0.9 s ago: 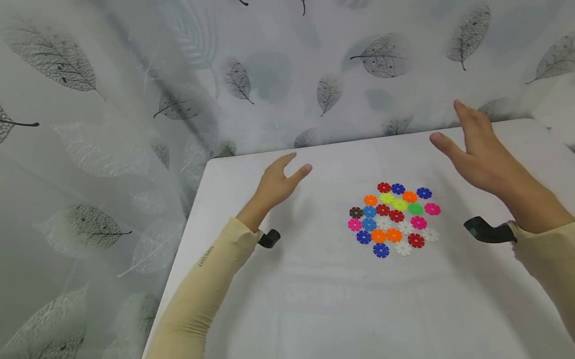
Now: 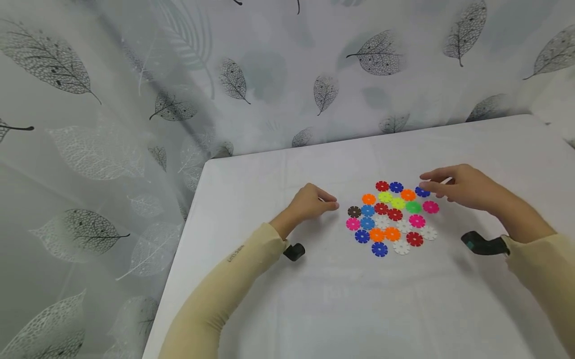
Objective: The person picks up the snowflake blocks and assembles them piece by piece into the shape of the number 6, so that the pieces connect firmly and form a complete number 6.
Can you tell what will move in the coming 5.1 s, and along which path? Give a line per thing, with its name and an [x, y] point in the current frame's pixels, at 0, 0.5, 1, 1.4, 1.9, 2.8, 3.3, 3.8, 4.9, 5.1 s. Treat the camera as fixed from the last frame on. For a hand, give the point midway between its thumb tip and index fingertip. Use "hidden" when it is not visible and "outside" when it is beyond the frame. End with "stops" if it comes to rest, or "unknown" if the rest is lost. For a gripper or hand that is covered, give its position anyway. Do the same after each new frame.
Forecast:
pink snowflake block: [353, 224] [353, 224] [354, 223] [355, 223] [351, 216] stops
white snowflake block: [404, 226] [404, 226] [404, 226] [404, 227] [403, 225] [369, 200] [364, 199] [360, 201] stops
left hand: [340, 204] [350, 219] [354, 225] [357, 222] [350, 217] [352, 209] stops
right hand: [423, 184] [411, 219] [410, 228] [407, 229] [402, 227] [373, 201] [369, 199] [365, 201] stops

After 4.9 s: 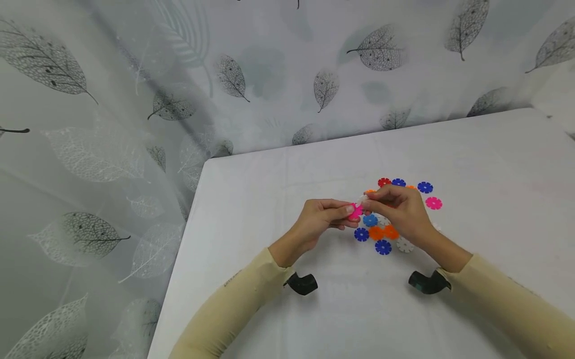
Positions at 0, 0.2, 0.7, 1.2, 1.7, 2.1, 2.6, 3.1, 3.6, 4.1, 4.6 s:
pink snowflake block: [355, 211] [357, 211] [348, 222] [339, 214] [338, 214] [338, 213] [335, 214] [332, 208] stops
white snowflake block: [362, 202] [362, 202] [355, 210] [345, 204] [341, 202] [339, 200] [337, 201] [340, 204] stops
red snowflake block: [398, 211] [398, 211] [398, 211] [398, 211] [398, 211] [398, 211] [398, 211] [398, 210] [398, 210] [396, 211] [377, 204]
left hand: [357, 208] [358, 207] [359, 211] [349, 202] [346, 203] [343, 200] [342, 202] [343, 205] stops
right hand: [369, 201] [369, 200] [364, 203] [405, 154] [416, 158] [406, 189] [400, 207] [399, 211] [400, 213] [400, 212] [384, 204]

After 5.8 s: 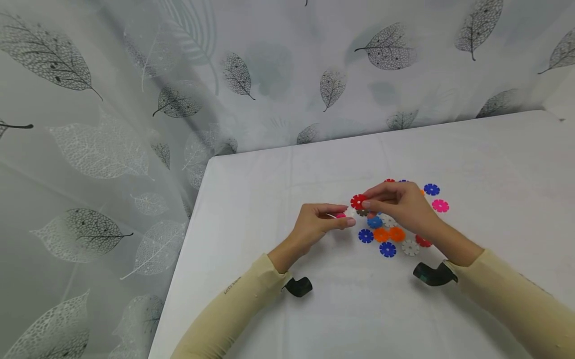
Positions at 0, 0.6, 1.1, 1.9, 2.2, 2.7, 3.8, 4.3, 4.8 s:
red snowflake block: [358, 202] [355, 203] [354, 202] [351, 200] [349, 199] stops
neon yellow snowflake block: [405, 200] [405, 200] [405, 200] [405, 200] [405, 200] [405, 200] [406, 200] [403, 205] [386, 202]
left hand: [352, 215] [353, 212] [353, 211] [353, 208] [352, 206] [350, 201] stops
right hand: [366, 200] [363, 204] [363, 204] [385, 182] [406, 167] [418, 170] [411, 204] [407, 203] [391, 199]

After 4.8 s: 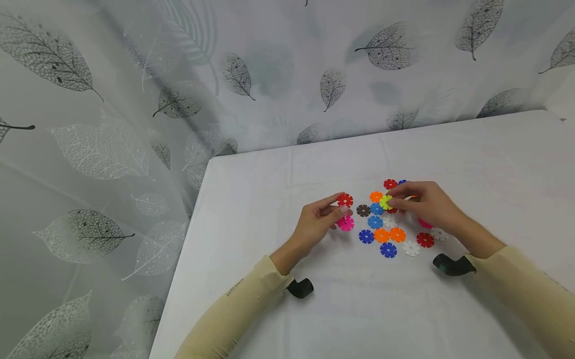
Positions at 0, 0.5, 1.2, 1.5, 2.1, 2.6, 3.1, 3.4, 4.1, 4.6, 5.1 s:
pink snowflake block: [346, 223] [352, 226] [355, 230] [354, 229] [352, 233] [353, 242] [347, 250] [355, 248] [360, 234] stops
white snowflake block: [347, 212] [353, 215] [357, 219] [356, 218] [354, 223] [353, 231] [346, 239] [351, 238] [354, 227] stops
red snowflake block: [345, 200] [352, 203] [357, 207] [357, 206] [356, 210] [352, 218] [351, 230] [352, 228] [349, 219] stops
neon yellow snowflake block: [386, 202] [376, 197] [369, 196] [368, 197] [363, 202] [359, 211] [359, 215] [355, 213] [348, 203] stops
left hand: [348, 202] [354, 205] [358, 207] [358, 207] [359, 212] [360, 216] [360, 220] [358, 218] [353, 207] stops
right hand: [392, 200] [380, 194] [374, 194] [373, 195] [370, 202] [367, 208] [364, 212] [378, 191] [418, 164] [439, 162] [444, 173]

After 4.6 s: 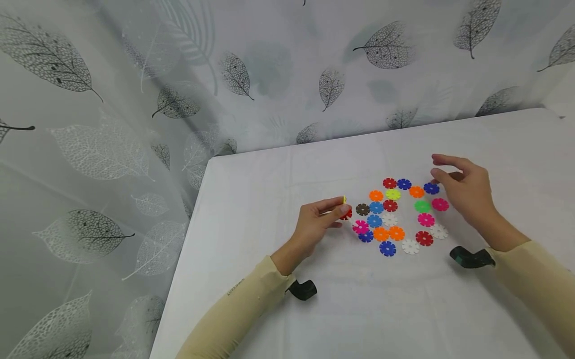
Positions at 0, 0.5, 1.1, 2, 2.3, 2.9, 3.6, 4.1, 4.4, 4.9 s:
pink snowflake block: [361, 227] [360, 230] [353, 236] [351, 235] [352, 238] [352, 241] [355, 243] [352, 242] [351, 245] [356, 246]
white snowflake block: [353, 221] [352, 224] [350, 228] [350, 228] [352, 230] [352, 233] [353, 236] stops
red snowflake block: [346, 214] [346, 217] [346, 220] [346, 214] [347, 217] [348, 218] [349, 228] stops
neon yellow snowflake block: [345, 200] [345, 202] [350, 206] [353, 209] [355, 212] stops
dark blue snowflake block: [431, 188] [431, 188] [431, 187] [398, 198] [380, 208] [368, 203] [363, 206] [359, 204] stops
left hand: [350, 203] [350, 205] [353, 210] [357, 212] [358, 214] [360, 216] [360, 216] [359, 213] [359, 214] [357, 210]
right hand: [437, 161] [443, 172] [439, 189] [404, 199] [386, 206] [376, 201] [371, 206] [366, 205] stops

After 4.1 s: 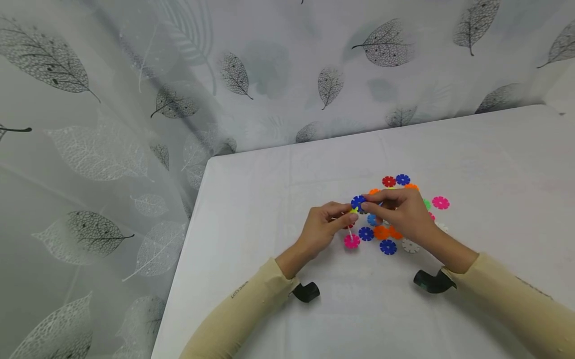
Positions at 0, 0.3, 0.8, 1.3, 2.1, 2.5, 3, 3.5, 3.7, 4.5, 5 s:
pink snowflake block: [352, 241] [352, 244] [356, 245] [355, 243] [358, 231] [360, 230] [364, 232] [366, 233] [365, 235] stops
red snowflake block: [349, 225] [348, 226] [348, 228] [343, 222] [341, 215] [343, 216] [345, 217] [347, 218] [346, 219] [351, 221] [353, 224]
dark blue snowflake block: [358, 203] [357, 205] [356, 207] [349, 201] [341, 195] [342, 196] [341, 196] [342, 197] [343, 198] [350, 201] [353, 203]
orange snowflake block: [411, 187] [411, 187] [411, 187] [411, 187] [411, 187] [411, 187] [410, 189] [403, 196] [395, 196] [368, 194] [366, 194]
left hand: [359, 212] [359, 213] [357, 209] [349, 204] [344, 200] [343, 200] [343, 200] [344, 198] [345, 199] [352, 202] [354, 203]
right hand: [366, 204] [365, 206] [366, 202] [402, 167] [434, 159] [422, 179] [416, 192] [407, 196] [398, 195] [372, 192] [370, 192]

